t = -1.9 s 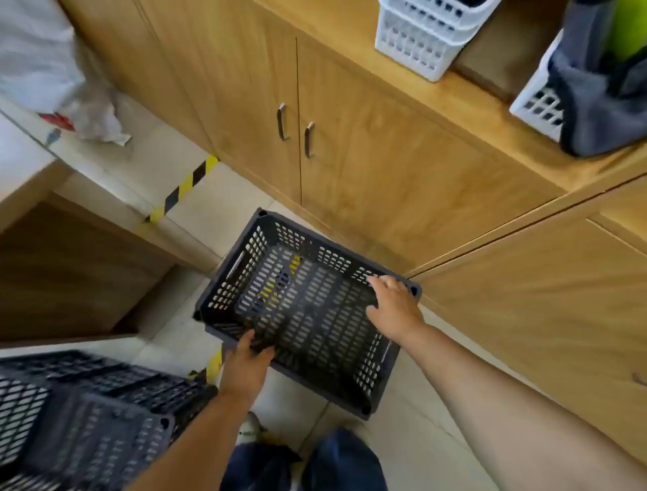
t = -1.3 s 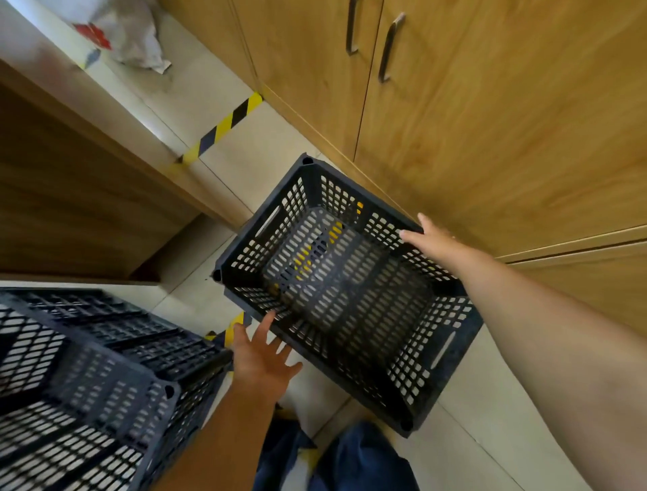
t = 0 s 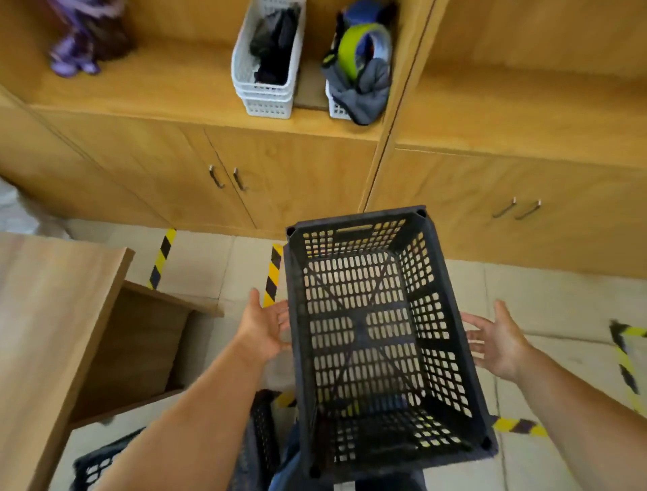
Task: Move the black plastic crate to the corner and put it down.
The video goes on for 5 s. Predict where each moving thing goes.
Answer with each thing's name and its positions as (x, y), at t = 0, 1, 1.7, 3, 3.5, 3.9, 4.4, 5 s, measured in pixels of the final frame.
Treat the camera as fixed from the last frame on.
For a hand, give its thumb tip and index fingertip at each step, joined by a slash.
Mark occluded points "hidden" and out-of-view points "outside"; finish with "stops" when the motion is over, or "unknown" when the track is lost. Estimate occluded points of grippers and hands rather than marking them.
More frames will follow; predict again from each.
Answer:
black plastic crate: (374, 334) outside outside outside outside outside outside outside
left hand: (252, 287)/(300, 301) outside outside outside outside outside outside outside
right hand: (494, 297)/(452, 316) outside outside outside outside outside outside outside

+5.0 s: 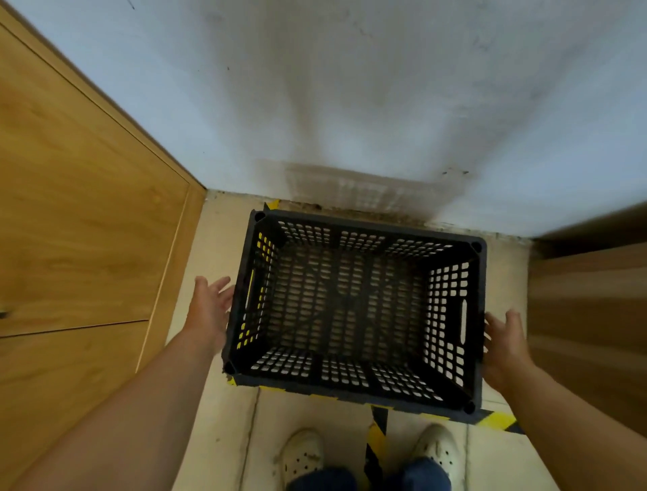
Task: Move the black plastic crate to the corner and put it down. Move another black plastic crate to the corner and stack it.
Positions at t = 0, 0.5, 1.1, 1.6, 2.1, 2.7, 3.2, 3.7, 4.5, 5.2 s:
left hand: (201, 276)/(231, 277) (197, 263)/(231, 265) (249, 256)/(283, 270) (367, 401)/(407, 422) unknown
right hand: (505, 309)/(473, 311) (518, 303)/(469, 302) (562, 303)/(497, 298) outside unknown

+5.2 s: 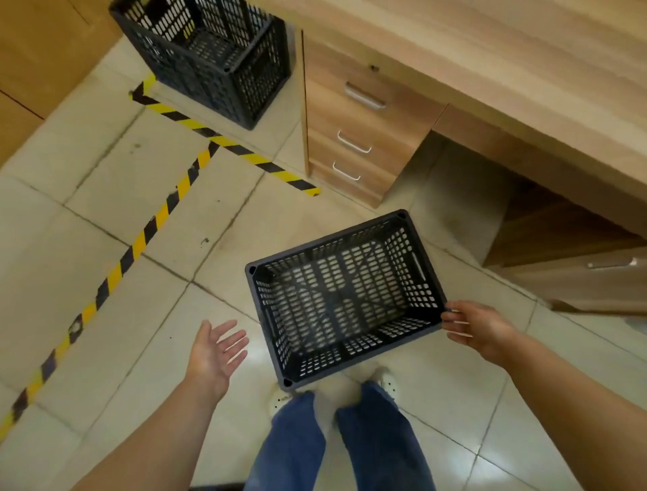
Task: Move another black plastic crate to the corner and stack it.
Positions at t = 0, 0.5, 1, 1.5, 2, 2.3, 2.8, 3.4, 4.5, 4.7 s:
black plastic crate: (344, 299) (344, 299) (345, 308) (313, 334) (210, 303) (141, 248) (15, 112) outside outside outside
left hand: (209, 321)/(239, 322) (235, 319)/(256, 315) (223, 316)/(251, 314) (125, 335)/(170, 336) outside outside outside outside outside outside
right hand: (452, 304)/(444, 306) (435, 259)/(431, 263) (446, 253)/(425, 271) (450, 267)/(423, 292) (385, 193)/(345, 250) (294, 76)/(243, 158) outside outside outside outside

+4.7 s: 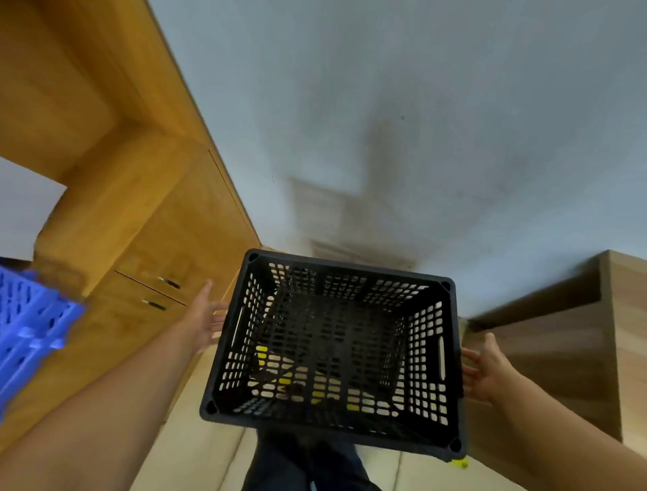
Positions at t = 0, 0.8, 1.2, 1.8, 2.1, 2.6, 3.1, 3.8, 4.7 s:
black plastic crate: (337, 349) (335, 303) (334, 298) (336, 303) (337, 304) (338, 308) (339, 309) (338, 307) (342, 303)
left hand: (213, 280)/(234, 306) (252, 232)/(265, 255) (251, 230)/(264, 250) (255, 237)/(265, 255) (262, 251)/(272, 260) (249, 314)/(242, 283) (242, 311)/(242, 283) (291, 251)/(288, 218) (345, 270)/(364, 244)
right hand: (483, 331)/(449, 354) (459, 313)/(427, 329) (459, 312)/(425, 324) (458, 319)/(431, 331) (448, 325)/(433, 336) (399, 360)/(426, 349) (394, 362)/(426, 353) (405, 298)/(436, 284) (413, 309)/(448, 288)

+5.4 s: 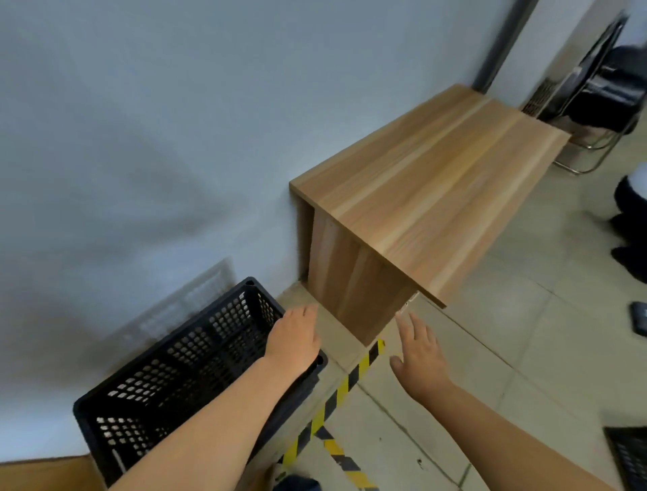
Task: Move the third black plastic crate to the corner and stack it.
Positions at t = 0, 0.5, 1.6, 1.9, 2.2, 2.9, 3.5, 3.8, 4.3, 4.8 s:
black plastic crate: (629, 458) (629, 458) (629, 458) (629, 458) (629, 458) (629, 458) (629, 458) (629, 458) (629, 458) outside
left hand: (317, 326)/(316, 297) (557, 431)/(557, 389) outside outside outside outside outside outside outside outside
right hand: (392, 351)/(400, 308) outside outside outside outside outside outside outside outside outside

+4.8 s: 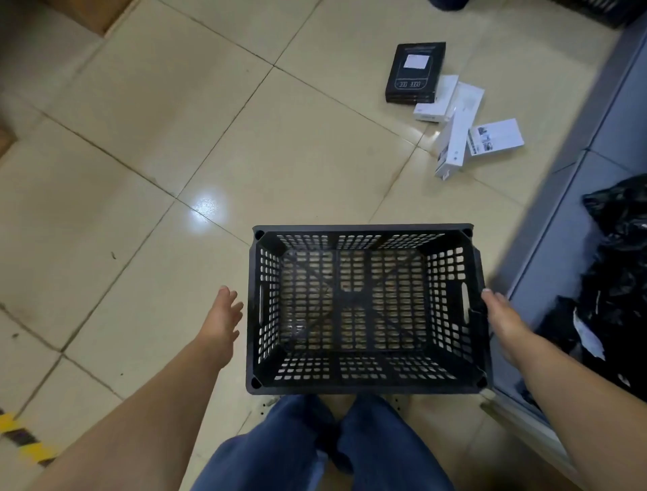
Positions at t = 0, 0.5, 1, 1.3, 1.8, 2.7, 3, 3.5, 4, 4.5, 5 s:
black plastic crate: (366, 309) (361, 318) (333, 339) (286, 337) (108, 339) outside outside outside outside outside outside
left hand: (225, 286)/(237, 292) (212, 286)/(238, 295) (81, 324)/(141, 336) outside unknown
right hand: (484, 287)/(483, 293) (498, 287)/(472, 302) (548, 290)/(496, 315) (565, 235)/(475, 292) unknown

